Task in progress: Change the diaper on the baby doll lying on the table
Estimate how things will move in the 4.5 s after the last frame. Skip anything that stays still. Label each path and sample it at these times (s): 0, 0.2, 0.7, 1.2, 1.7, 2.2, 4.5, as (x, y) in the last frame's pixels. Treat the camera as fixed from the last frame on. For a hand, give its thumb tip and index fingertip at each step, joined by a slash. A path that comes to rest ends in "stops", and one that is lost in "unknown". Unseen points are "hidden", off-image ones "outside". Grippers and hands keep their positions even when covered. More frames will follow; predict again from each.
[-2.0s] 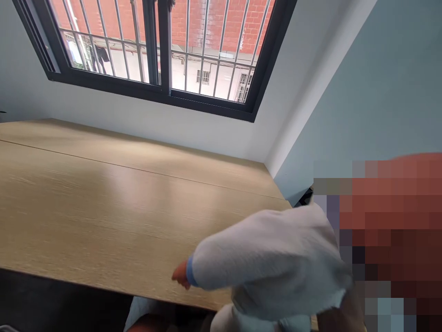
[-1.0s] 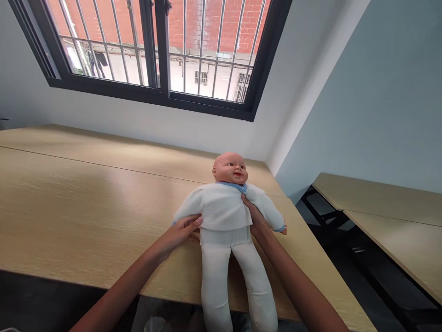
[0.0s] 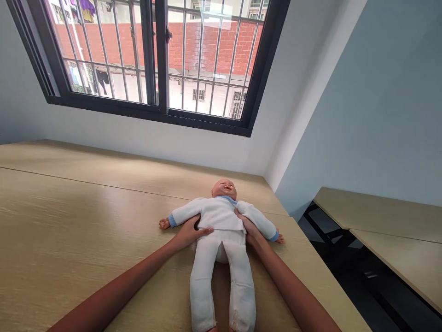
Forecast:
baby doll in white outfit: (221, 231) (221, 230) (221, 233) (221, 235) (221, 233) (221, 237) (246, 242)
left hand: (214, 228)/(212, 217) (213, 227)/(212, 218) (209, 227)/(207, 221) (206, 234)/(204, 222) (209, 234)/(202, 234) (208, 235)/(200, 237) (190, 228)/(184, 231)
right hand: (233, 208)/(227, 214) (232, 209)/(227, 214) (244, 216)/(238, 218) (244, 243)/(246, 226) (241, 242)/(241, 235) (245, 244)/(244, 242) (244, 308)/(253, 283)

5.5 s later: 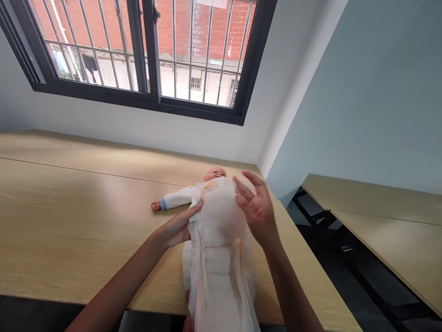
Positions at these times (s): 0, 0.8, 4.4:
baby doll in white outfit: (195, 196) (195, 196) (213, 205)
white disposable diaper: (220, 258) (216, 275) hidden
left hand: (206, 201)/(215, 209) (212, 240)/(223, 234) (231, 189)/(232, 170)
right hand: (240, 195)/(248, 174) (248, 237)/(241, 234) unknown

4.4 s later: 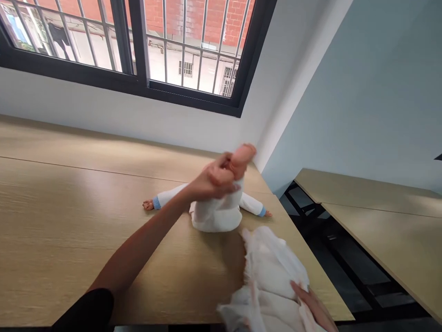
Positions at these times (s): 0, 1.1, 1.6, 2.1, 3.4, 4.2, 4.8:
baby doll in white outfit: (217, 208) (209, 192) (208, 193) (212, 198) (213, 205) (212, 210) (213, 210)
white disposable diaper: hidden (229, 275) (225, 271) (212, 253) (213, 245) stops
left hand: (239, 190)/(239, 169) (211, 152)/(211, 129) (215, 157)/(214, 137) (224, 180)/(227, 153) (241, 307)/(270, 284) outside/(239, 318) outside/(240, 306)

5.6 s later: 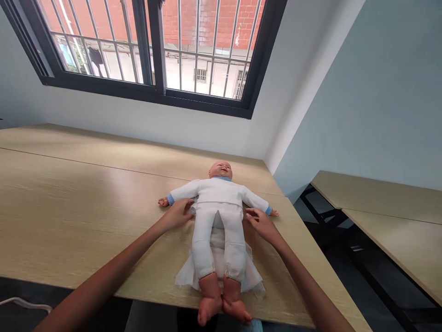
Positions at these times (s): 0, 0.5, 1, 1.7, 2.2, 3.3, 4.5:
white disposable diaper: (218, 244) (219, 242) (219, 242) (219, 243) (219, 243) (219, 246) (208, 222)
left hand: (193, 213)/(195, 205) (194, 205)/(197, 203) (196, 205)/(194, 208) (194, 218)/(196, 212) (188, 207)/(189, 204) (226, 312)/(217, 300) (172, 280)/(191, 257)
right hand: (246, 214)/(244, 212) (240, 208)/(235, 202) (246, 207)/(241, 207) (249, 208)/(244, 209) (252, 212)/(249, 213) (223, 315)/(226, 290) (198, 230)/(193, 228)

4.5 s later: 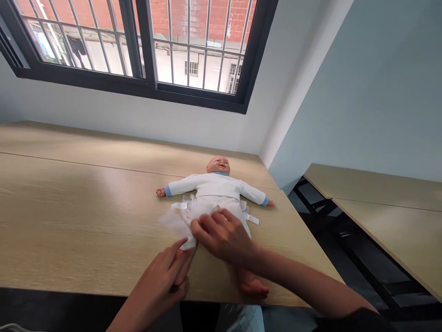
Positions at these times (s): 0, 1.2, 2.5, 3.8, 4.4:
left hand: (176, 275)/(193, 251) (243, 216)/(241, 208) (242, 210)/(236, 194) (222, 202)/(224, 209) (216, 194)/(219, 201)
right hand: (200, 225)/(195, 223) (248, 196)/(251, 200) (249, 201)/(252, 197) (241, 200)/(239, 193) (242, 198)/(240, 194)

